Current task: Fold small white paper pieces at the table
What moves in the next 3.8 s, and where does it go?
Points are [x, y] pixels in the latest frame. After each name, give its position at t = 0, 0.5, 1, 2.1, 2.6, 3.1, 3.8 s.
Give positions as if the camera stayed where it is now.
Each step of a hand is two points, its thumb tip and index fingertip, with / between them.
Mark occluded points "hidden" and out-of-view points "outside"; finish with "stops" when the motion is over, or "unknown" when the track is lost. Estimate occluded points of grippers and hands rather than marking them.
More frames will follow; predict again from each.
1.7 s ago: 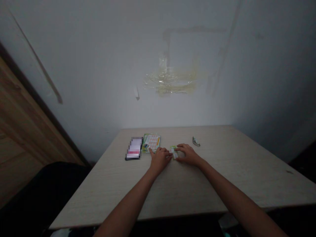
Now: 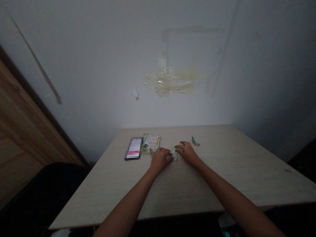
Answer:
left hand: [173, 158]/[173, 156] [173, 159]/[171, 152] [170, 157]/[169, 154] [168, 152]/[169, 153] [168, 153]/[167, 153] [173, 155]/[168, 152] [173, 156]/[168, 152]
right hand: [177, 150]/[175, 147] [178, 152]/[177, 148] [179, 151]/[180, 148] [180, 147]/[180, 148] [180, 152]/[178, 153] stops

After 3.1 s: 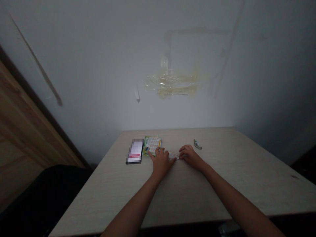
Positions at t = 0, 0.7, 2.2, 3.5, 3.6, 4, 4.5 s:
left hand: [175, 158]/[169, 155] [175, 159]/[169, 155] [175, 161]/[177, 153] stops
right hand: [180, 157]/[179, 158] [180, 156]/[180, 157] [180, 155]/[179, 154] [179, 155]/[178, 155] [179, 155]/[178, 154] stops

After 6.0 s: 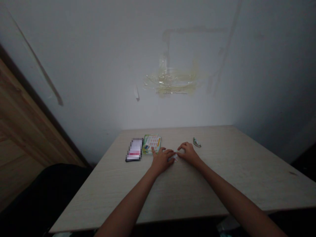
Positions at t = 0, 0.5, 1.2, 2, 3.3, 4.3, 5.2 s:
right hand: [178, 153]/[178, 150] [179, 153]/[178, 154] [179, 151]/[178, 150] [178, 153]/[178, 150] [178, 155]/[175, 152] [176, 156]/[174, 156] [178, 158]/[174, 158]

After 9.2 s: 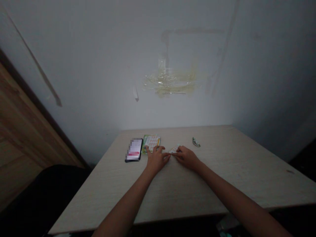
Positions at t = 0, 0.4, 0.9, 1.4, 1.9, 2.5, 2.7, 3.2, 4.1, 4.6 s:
right hand: [177, 157]/[171, 154] [177, 156]/[173, 155] [178, 156]/[174, 155] [177, 156]/[173, 155] [177, 156]/[174, 156] [179, 154]/[175, 154] [179, 154]/[175, 153] [182, 150]/[178, 146] [180, 152]/[177, 152] [178, 154]/[177, 154]

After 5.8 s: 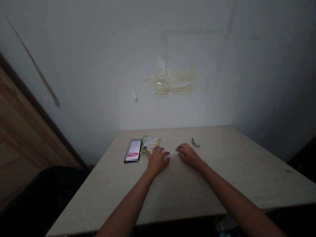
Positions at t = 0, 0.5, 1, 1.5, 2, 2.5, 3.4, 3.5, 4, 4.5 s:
left hand: [169, 159]/[169, 154] [167, 156]/[167, 154] [167, 158]/[168, 156] [167, 156]/[167, 154] [167, 155]/[167, 155] [167, 156]/[167, 156] [168, 153]/[167, 155] stops

